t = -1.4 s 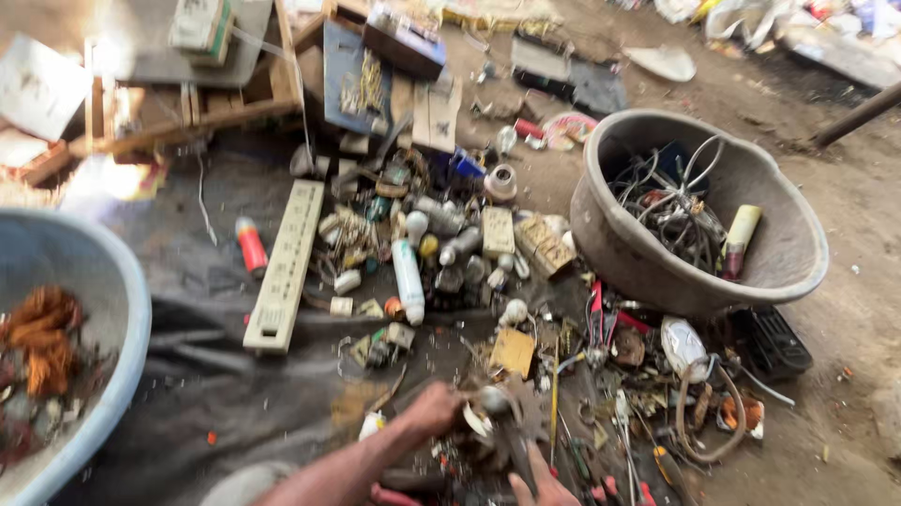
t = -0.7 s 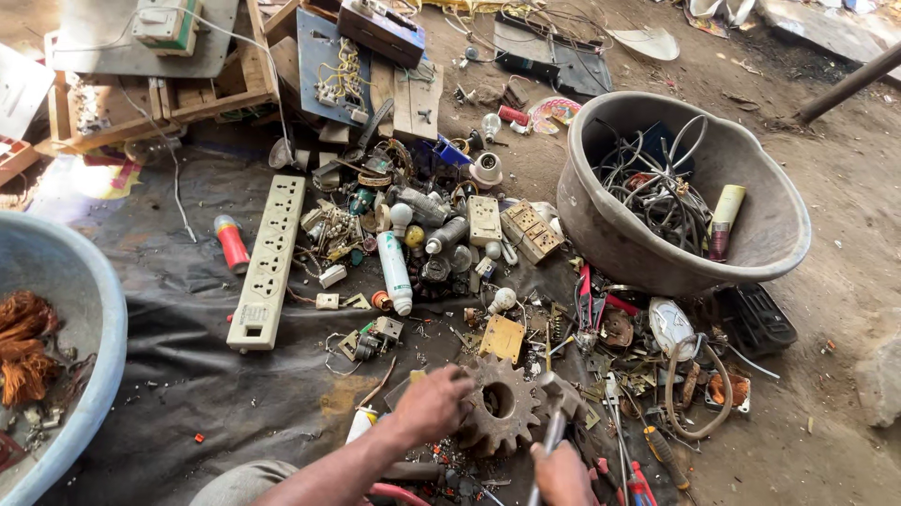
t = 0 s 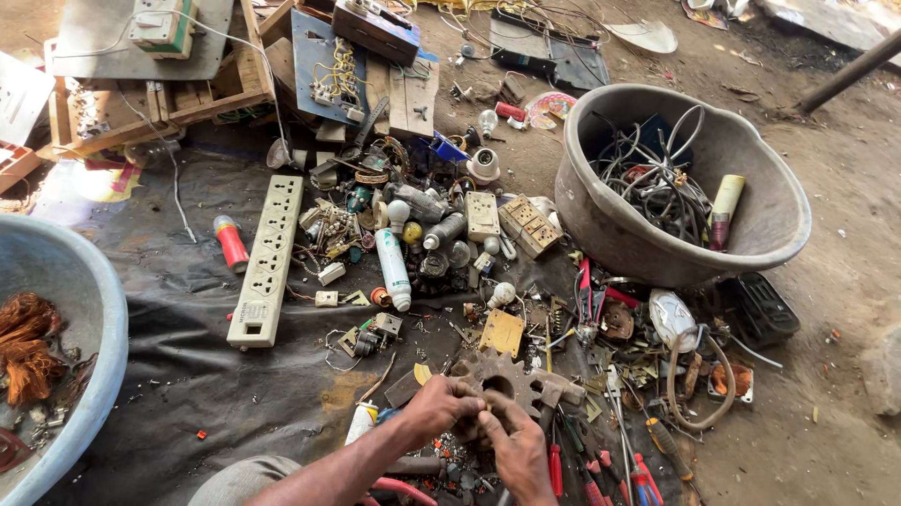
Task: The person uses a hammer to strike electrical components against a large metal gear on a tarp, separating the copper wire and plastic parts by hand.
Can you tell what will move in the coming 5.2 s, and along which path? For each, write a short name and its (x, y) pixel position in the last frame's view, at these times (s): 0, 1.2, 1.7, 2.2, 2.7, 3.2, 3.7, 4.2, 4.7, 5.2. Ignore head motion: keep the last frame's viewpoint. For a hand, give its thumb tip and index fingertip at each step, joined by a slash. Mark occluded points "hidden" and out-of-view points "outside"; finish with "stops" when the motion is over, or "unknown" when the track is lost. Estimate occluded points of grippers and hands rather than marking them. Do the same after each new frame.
curved yellow plastic piece: (421, 374) (421, 374) (421, 374) (421, 374) (421, 374) (421, 374) (424, 385) (688, 338) hidden hidden
small brass and plastic fragment: hidden hidden hidden (480, 336) (492, 370) hidden hidden hidden hidden hidden
left hand: (479, 402)/(482, 409) (404, 344)/(401, 342) (400, 347)/(398, 346) (407, 350)/(406, 351) (407, 350)/(405, 354) (401, 345)/(398, 346) (390, 341)/(388, 338) (391, 339)/(389, 338) (384, 330)/(380, 328) (390, 334)/(393, 337)
right hand: (487, 414)/(487, 398) (560, 322)/(558, 315) (463, 323)/(472, 304) (491, 341)/(487, 316) (506, 377)/(500, 360) (563, 381)/(549, 382) (434, 381)/(426, 364) (598, 355)/(582, 350) (472, 341)/(477, 338) (457, 335)/(462, 328)

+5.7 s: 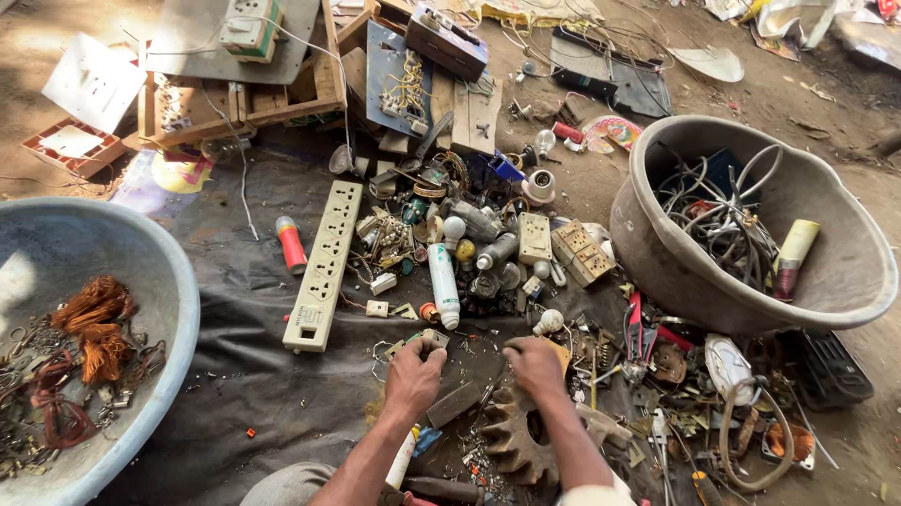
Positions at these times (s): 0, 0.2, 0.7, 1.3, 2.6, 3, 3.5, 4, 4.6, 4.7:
hammer: (602, 427) (602, 427) (602, 427) (602, 427) (602, 427) (602, 427) (602, 427) (602, 427) (587, 451) (585, 450)
white and teal plastic tube: (443, 284) (443, 284) (443, 284) (443, 284) (443, 284) (443, 284) (444, 291) (452, 349) (495, 414) (500, 409)
left hand: (439, 351)/(439, 353) (440, 349)/(439, 349) (439, 345)/(437, 347) (394, 327)/(397, 329) (354, 312)/(349, 310) (364, 315)/(360, 311) (389, 324)/(385, 321) (436, 354)/(429, 322) (460, 433)/(456, 406) (464, 430)/(460, 406)
right hand: (508, 349)/(509, 344) (494, 360)/(500, 357) (489, 385)/(490, 379) (659, 365)/(652, 356) (408, 313)/(410, 313) (549, 364)/(552, 363) (458, 330)/(474, 321) (496, 385)/(497, 372) (560, 479)/(600, 453) (551, 478)/(596, 445)

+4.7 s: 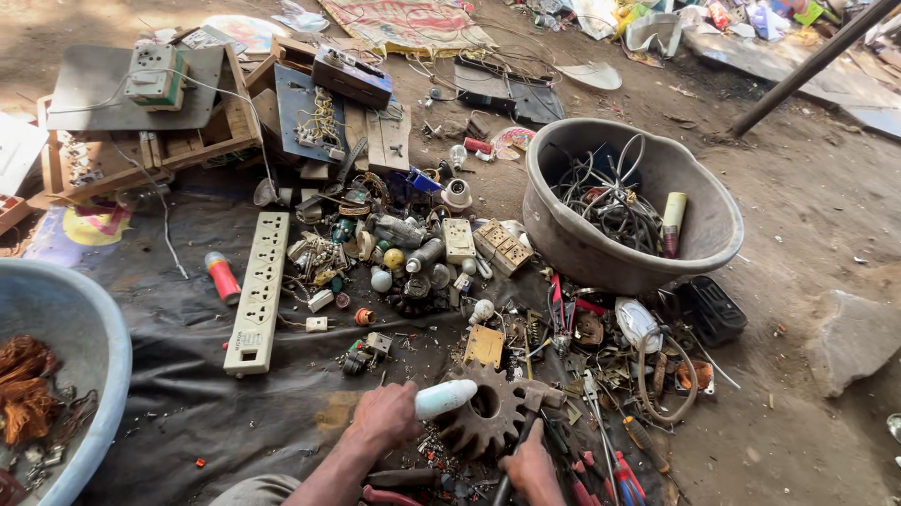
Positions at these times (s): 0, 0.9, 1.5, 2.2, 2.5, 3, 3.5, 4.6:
hammer: (528, 424) (481, 409) (483, 405) (484, 404) (563, 400) (508, 389) (480, 407) (524, 389)
left hand: (413, 426)/(407, 405) (422, 423)/(411, 407) (418, 426)/(411, 408) (421, 403)/(414, 402) (418, 425)/(413, 414) (431, 420)/(410, 407) (435, 421)/(411, 410) (410, 403)/(410, 393)
right hand: (506, 462)/(544, 423) (483, 436)/(492, 437) (489, 427)/(497, 421) (493, 426)/(512, 428) (529, 434)/(532, 424) (510, 431)/(516, 433) (492, 435)/(510, 433) (523, 439)/(518, 435)

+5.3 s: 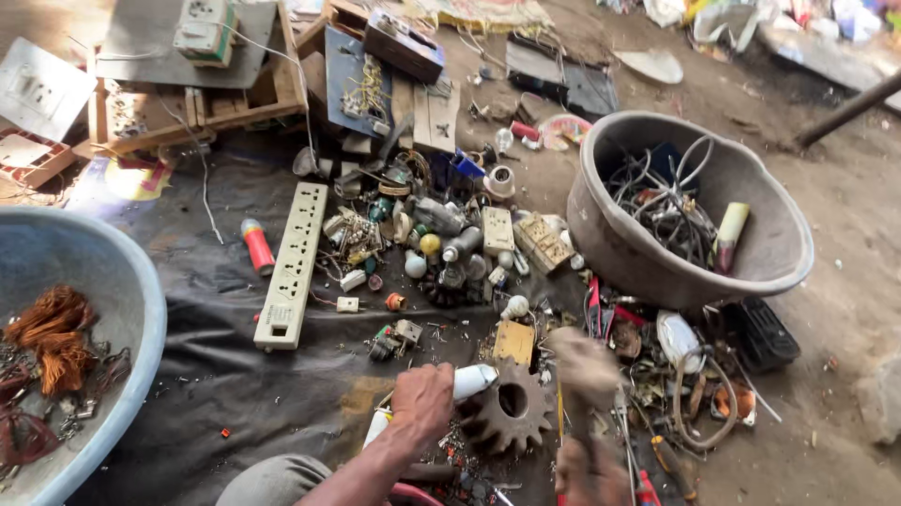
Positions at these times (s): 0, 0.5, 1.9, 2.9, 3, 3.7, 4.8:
hammer: (581, 391) (531, 396) (521, 438) (486, 395) stops
white and teal plastic tube: (470, 381) (476, 375) (447, 345) (442, 340) (446, 345) (648, 300) (722, 256)
thin silvery strip: hidden hidden (495, 339) (556, 304) hidden hidden hidden
left hand: (440, 394)/(440, 385) (450, 396)/(446, 388) (449, 382)/(444, 340) (446, 365)/(435, 329) (453, 370)/(444, 335) (446, 341)/(435, 331) (422, 328)/(412, 323)
right hand: (565, 453)/(566, 433) (535, 430)/(556, 431) (488, 427)/(484, 431) (564, 310)/(561, 311) (582, 330)/(593, 316) (635, 315)/(627, 317) (474, 291)/(478, 287)

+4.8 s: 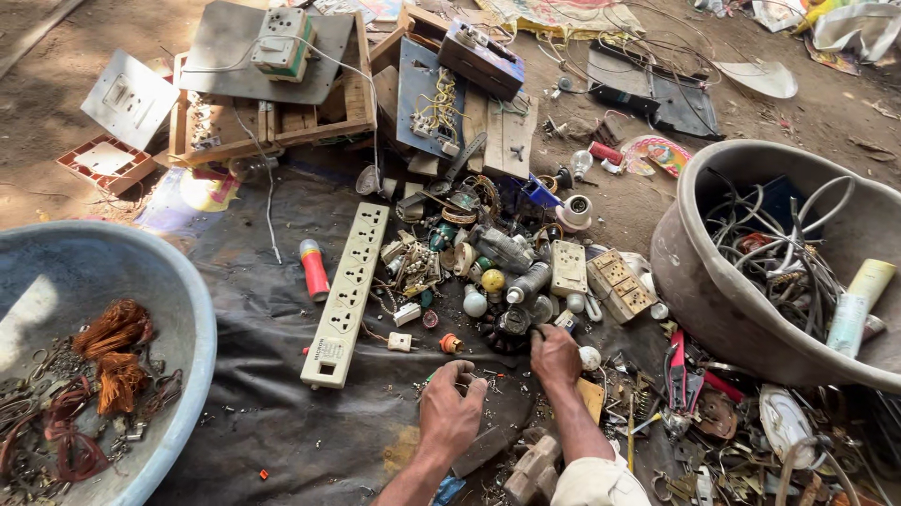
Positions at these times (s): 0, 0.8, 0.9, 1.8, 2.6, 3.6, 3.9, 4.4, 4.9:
hammer: (532, 475) (532, 475) (532, 475) (532, 475) (532, 475) (546, 482) (565, 488) (545, 473) (556, 480)
small black and metal component: hidden (558, 494) (559, 494) (556, 473) (487, 391) (537, 462) (556, 487) (525, 432) (492, 421)
left hand: (481, 378)/(470, 368) outside/(565, 470) outside/(564, 470) (568, 498)/(569, 459) (487, 399)/(489, 380) (517, 455)/(535, 412) (541, 495)/(559, 449) (515, 435)/(518, 428) (481, 406)/(480, 408)
right hand: (537, 329)/(541, 323) (568, 505)/(564, 491) outside/(565, 495) (575, 474)/(560, 473) outside/(480, 500) outside/(553, 488) outside/(570, 458) (566, 493)/(579, 471) outside/(581, 484)

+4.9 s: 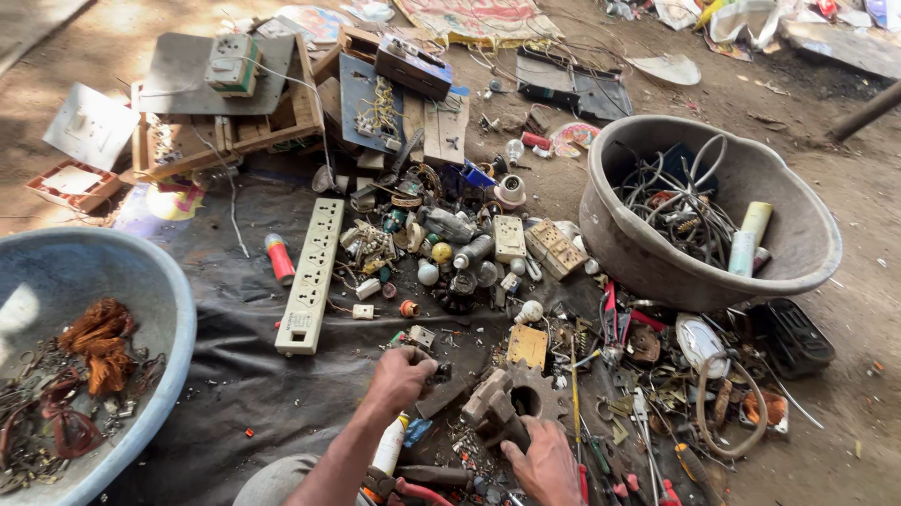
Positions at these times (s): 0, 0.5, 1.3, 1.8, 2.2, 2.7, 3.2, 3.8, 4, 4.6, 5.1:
hammer: (504, 417) (504, 419) (495, 392) (495, 392) (495, 392) (495, 392) (499, 415) (514, 411) (552, 398) (514, 414) (521, 396)
grey metal bulb socket: (398, 352) (404, 351) (439, 406) (486, 412) (484, 409) (484, 402) (443, 367) (477, 388) (478, 389) (479, 400) (481, 388)
left hand: (430, 358)/(430, 361) (398, 355)/(390, 338) (435, 373)/(449, 389) (478, 417)/(485, 405) (477, 419)/(484, 400) (478, 402)/(485, 392) (450, 386)/(447, 358) (482, 408)/(472, 382) (482, 408)/(473, 380) (484, 410)/(475, 391) (483, 409)/(475, 389)
right hand: (507, 445)/(526, 418) (507, 449)/(528, 421) (499, 426)/(512, 389) (502, 416)/(493, 404) (500, 417)/(493, 404) (500, 413)/(485, 425) (517, 456)/(528, 431) (514, 435)/(528, 448) (540, 430)/(544, 431) (518, 434)/(541, 419) (521, 428)/(540, 413)

